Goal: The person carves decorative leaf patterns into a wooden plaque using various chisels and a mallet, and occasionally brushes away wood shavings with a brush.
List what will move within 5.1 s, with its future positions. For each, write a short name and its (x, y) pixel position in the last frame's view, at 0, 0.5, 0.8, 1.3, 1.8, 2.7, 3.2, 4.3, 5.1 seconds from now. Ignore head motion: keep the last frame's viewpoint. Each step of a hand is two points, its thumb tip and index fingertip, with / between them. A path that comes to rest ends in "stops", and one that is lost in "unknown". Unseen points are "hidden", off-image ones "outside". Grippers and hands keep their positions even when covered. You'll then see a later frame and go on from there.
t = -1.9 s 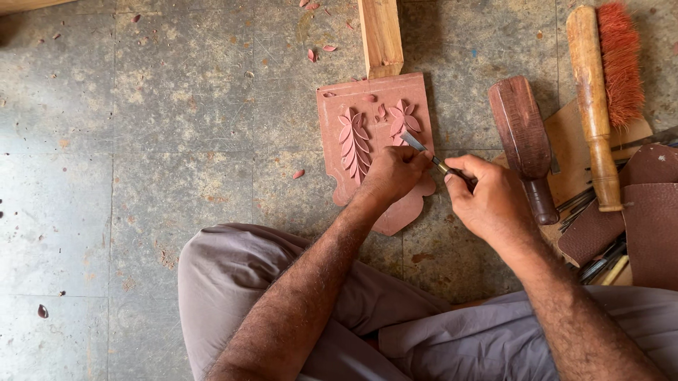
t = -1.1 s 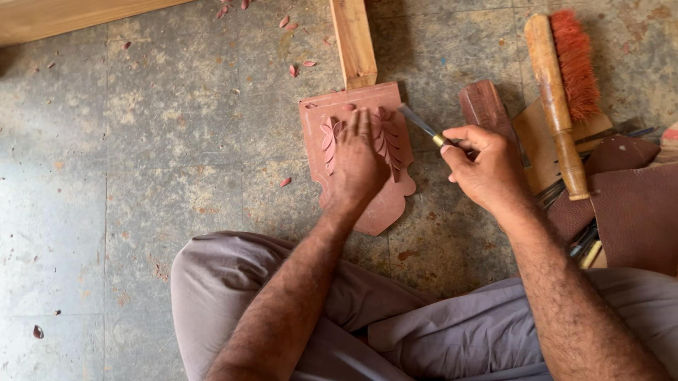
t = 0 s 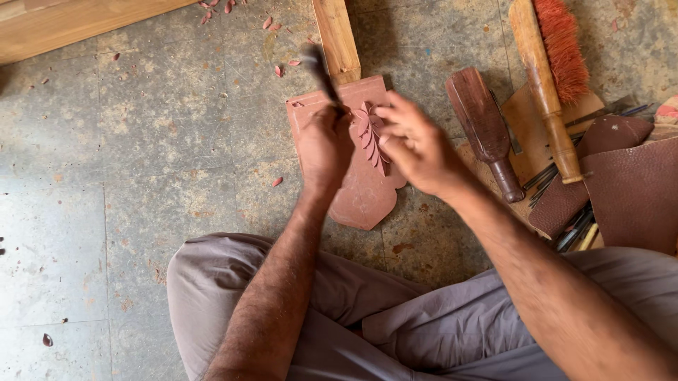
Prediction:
chisel with dark wooden handle and brass ferrule: (333, 95) (330, 108) (322, 109) hidden hidden (342, 113) (378, 124) (408, 154) (413, 152)
left hand: (347, 116)/(347, 115) (356, 126)/(355, 118) (329, 126)/(329, 114) (361, 129)/(360, 124) (366, 134)/(363, 126) (368, 127)/(362, 115) (375, 132)/(369, 115) (399, 144)/(402, 160) (404, 142)/(407, 157)
right hand: (387, 136)/(394, 92) (398, 145)/(395, 136) (328, 181)/(323, 179) (262, 93)/(270, 112) (291, 140)/(293, 116) (223, 105)/(226, 102) (385, 150)/(395, 151) (418, 177)/(414, 153) (420, 168)/(418, 149)

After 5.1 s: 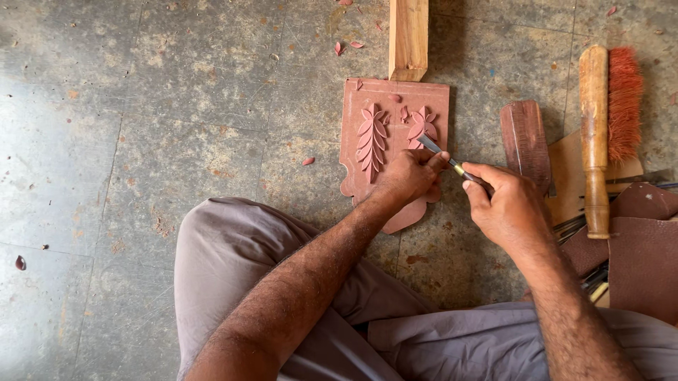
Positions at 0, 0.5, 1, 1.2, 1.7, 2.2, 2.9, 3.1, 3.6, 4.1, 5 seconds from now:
chisel with dark wooden handle and brass ferrule: (457, 167) (456, 165) (454, 169) (454, 177) (446, 175) (439, 175) (437, 176) (435, 178) (434, 178) (431, 172) (462, 155)
left hand: (449, 155)/(442, 170) (445, 152)/(435, 173) (443, 154)/(438, 172) (441, 162)/(435, 178) (437, 161)/(435, 177) (432, 159)/(430, 175) (431, 158)/(430, 178) (430, 164)/(429, 181) (429, 163)/(427, 180) (426, 162)/(424, 179) (407, 165)/(413, 143)
right hand: (465, 184)/(466, 165) (465, 184)/(464, 169) (461, 183)/(463, 166) (461, 190)/(462, 174) (454, 191)/(458, 175) (446, 192)/(451, 175) (444, 195)/(450, 176) (445, 200)/(450, 182) (442, 200)/(447, 182) (439, 196)/(446, 175) (457, 167)/(465, 150)

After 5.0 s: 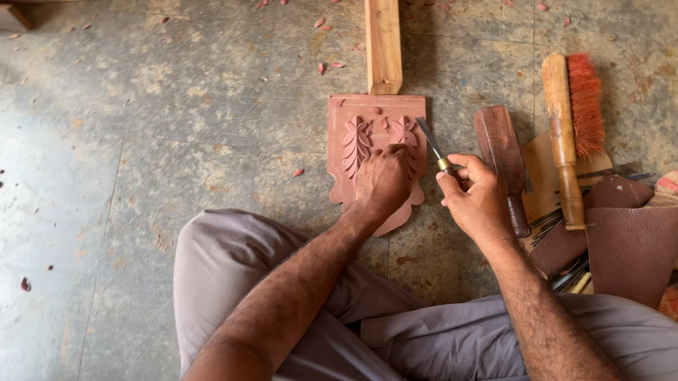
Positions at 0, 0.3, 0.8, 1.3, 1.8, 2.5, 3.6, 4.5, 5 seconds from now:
chisel with dark wooden handle and brass ferrule: (444, 163) (452, 167) (467, 172) (478, 169) (464, 162) (451, 159) (452, 165) (453, 169) (438, 173)
left hand: (395, 176)/(400, 155) (389, 147)/(396, 151) (325, 177)/(327, 181) (371, 211)/(370, 193) (415, 187)/(408, 157) (391, 180)/(398, 150) (420, 187)/(408, 153) (399, 161)/(399, 155) (385, 150)/(379, 152)
right hand: (440, 174)/(447, 159) (449, 177)/(457, 163) (461, 181)/(468, 169) (473, 179)/(482, 166) (461, 170)/(468, 159) (449, 169)/(457, 156) (448, 175)/(456, 162) (450, 178)/(457, 167) (437, 183)/(442, 171)

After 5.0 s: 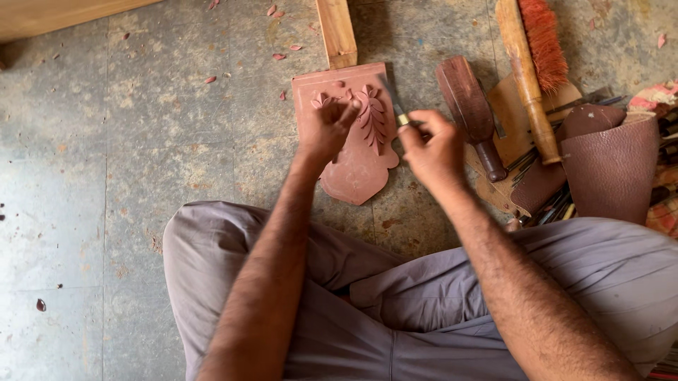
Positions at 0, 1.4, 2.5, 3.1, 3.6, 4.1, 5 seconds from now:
chisel with dark wooden handle and brass ferrule: (404, 120) (372, 170) (369, 159) stops
left hand: (350, 109)/(348, 114) (380, 145)/(377, 159) (371, 132)/(366, 151) (376, 136)/(374, 147) unknown
right hand: (404, 129)/(408, 118) (365, 167)/(382, 138) (366, 161)/(378, 133) (365, 165)/(378, 142) stops

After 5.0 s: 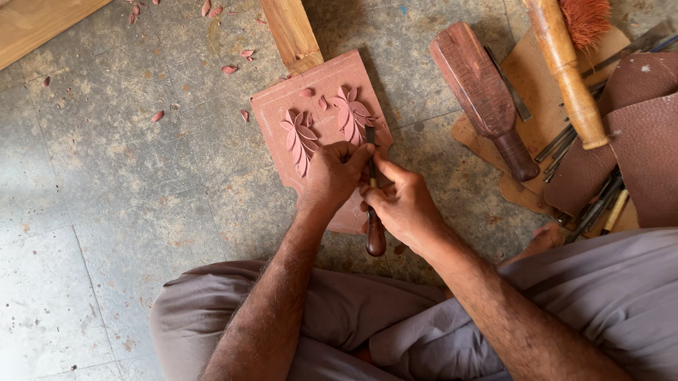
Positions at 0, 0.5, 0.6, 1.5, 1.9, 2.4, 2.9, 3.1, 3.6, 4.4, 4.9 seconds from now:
chisel with dark wooden handle and brass ferrule: (373, 184) (370, 175) (374, 180) (368, 166) (379, 175) (366, 163) (380, 173) (381, 172) (367, 167) (364, 164) (378, 152)
left hand: (371, 148)/(368, 165) (365, 137)/(364, 151) (368, 141)/(368, 152) (362, 133)/(361, 147) (374, 141)/(371, 151) (361, 130)/(360, 142) (371, 141)/(369, 150) (372, 141)/(370, 149) (365, 132)/(362, 144) (362, 131)/(360, 143) (351, 130)/(358, 117)
right hand: (368, 195)/(377, 154) (365, 182)/(370, 147) (367, 189)/(376, 152) (368, 176)/(372, 138) (372, 184)/(381, 148) (365, 172)/(368, 134) (372, 180)/(375, 145) (373, 179)/(378, 143) (367, 178)/(369, 142) (359, 170)/(360, 141) (367, 158)/(381, 123)

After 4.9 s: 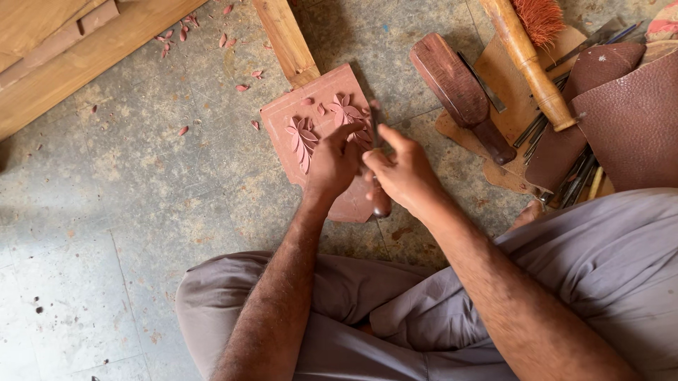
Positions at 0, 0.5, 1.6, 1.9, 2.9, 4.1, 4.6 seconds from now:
chisel with dark wooden handle and brass ferrule: (377, 157) (379, 178) (366, 173) (360, 166) (381, 180) (375, 150) (396, 179)
left hand: (352, 139)/(359, 128) (370, 150)/(370, 157) (362, 143)/(363, 155) (358, 138)/(357, 150) (372, 150)/(373, 158) (334, 131)/(331, 114) (343, 135)/(348, 133)
right hand: (367, 162)/(379, 131) (375, 181)/(370, 160) (363, 176)/(359, 157) (356, 168)/(353, 151) (373, 178)/(366, 163) (365, 147)/(381, 117) (387, 181)/(391, 151)

